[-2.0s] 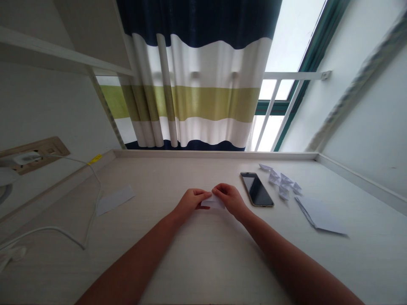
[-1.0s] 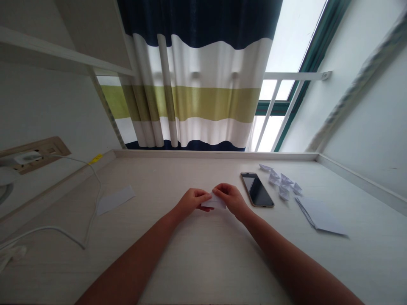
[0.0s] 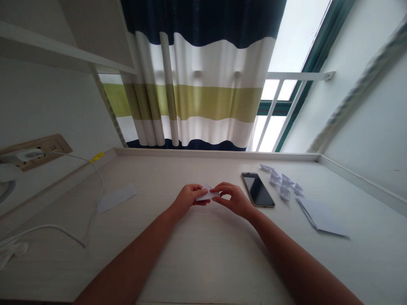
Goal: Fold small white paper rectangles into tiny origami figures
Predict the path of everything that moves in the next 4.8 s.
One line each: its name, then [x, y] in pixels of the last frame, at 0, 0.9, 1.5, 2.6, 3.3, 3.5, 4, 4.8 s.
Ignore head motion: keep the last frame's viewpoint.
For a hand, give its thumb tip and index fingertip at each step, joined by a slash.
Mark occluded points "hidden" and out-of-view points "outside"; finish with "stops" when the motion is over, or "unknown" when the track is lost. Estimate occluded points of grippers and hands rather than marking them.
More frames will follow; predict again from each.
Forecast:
small white origami paper: [207, 194] [209, 197] [211, 194] [209, 191] [210, 188] stops
right hand: [213, 199]/[208, 192] [215, 193]/[212, 195] [216, 191]/[214, 193] [211, 193]/[213, 195] [215, 190]/[216, 194] [215, 189]/[217, 193] [218, 187]/[219, 183] [217, 189]/[214, 183]

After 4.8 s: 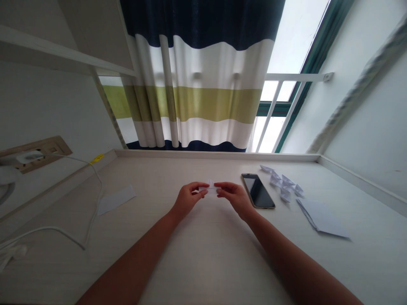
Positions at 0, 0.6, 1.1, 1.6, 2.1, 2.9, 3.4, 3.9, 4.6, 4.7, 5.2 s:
left hand: [209, 191]/[210, 186] [206, 190]/[208, 185] [206, 190]/[208, 186] [207, 189]/[207, 188] [210, 192]/[210, 194] [210, 192]/[212, 195] [207, 188]/[209, 192] [211, 194]/[212, 193] [212, 190]/[209, 191] stops
right hand: [216, 191]/[214, 185] [217, 190]/[215, 184] [216, 191]/[215, 186] [217, 190]/[214, 186] [214, 192]/[213, 192] [215, 192]/[214, 193] [218, 188]/[216, 190] [217, 188]/[215, 193] [212, 194]/[211, 191] [212, 194]/[211, 191] [209, 199]/[210, 193]

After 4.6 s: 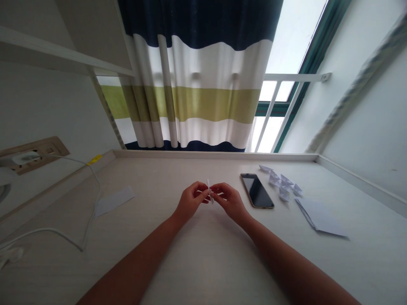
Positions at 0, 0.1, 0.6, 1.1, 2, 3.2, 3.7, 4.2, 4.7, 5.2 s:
small white origami paper: [209, 191] [209, 191] [208, 192] [209, 193] [213, 192] [214, 193] [216, 196] [212, 194] stops

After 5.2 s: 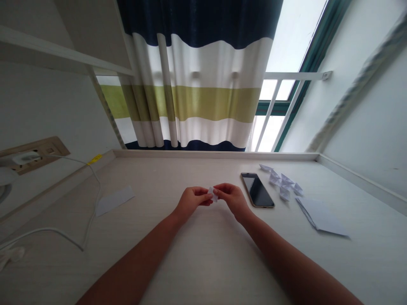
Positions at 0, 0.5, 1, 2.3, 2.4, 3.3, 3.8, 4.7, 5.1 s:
small white origami paper: [212, 195] [213, 193] [213, 191] [206, 187] [206, 187] [203, 189] [205, 187] [212, 188] [211, 191]
left hand: [215, 196]/[214, 193] [214, 193]/[211, 190] [211, 193]/[209, 195] [212, 190]/[208, 191] [212, 190]/[208, 190] [206, 191]/[202, 194] [211, 190]/[206, 192] [211, 191]/[209, 189] [206, 187]/[209, 186]
right hand: [213, 190]/[213, 189] [214, 189]/[214, 188] [213, 191]/[212, 189] [211, 194]/[212, 194] [211, 193]/[212, 193] [209, 195]/[210, 198] [210, 195]/[212, 197] [213, 190]/[216, 189] [217, 189]/[215, 187]

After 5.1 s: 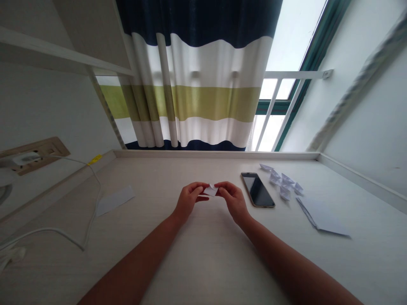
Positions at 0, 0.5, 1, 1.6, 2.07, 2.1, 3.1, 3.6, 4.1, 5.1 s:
left hand: [206, 187]/[209, 186] [211, 189]/[208, 190] stops
right hand: [217, 188]/[215, 187] [211, 192]/[213, 192] [212, 192]/[213, 194] [212, 192]/[212, 194] [213, 193]/[212, 194] [213, 193]/[212, 194] [213, 195]/[210, 190] [212, 191]/[213, 188] [213, 191]/[216, 190] [214, 193]/[213, 190]

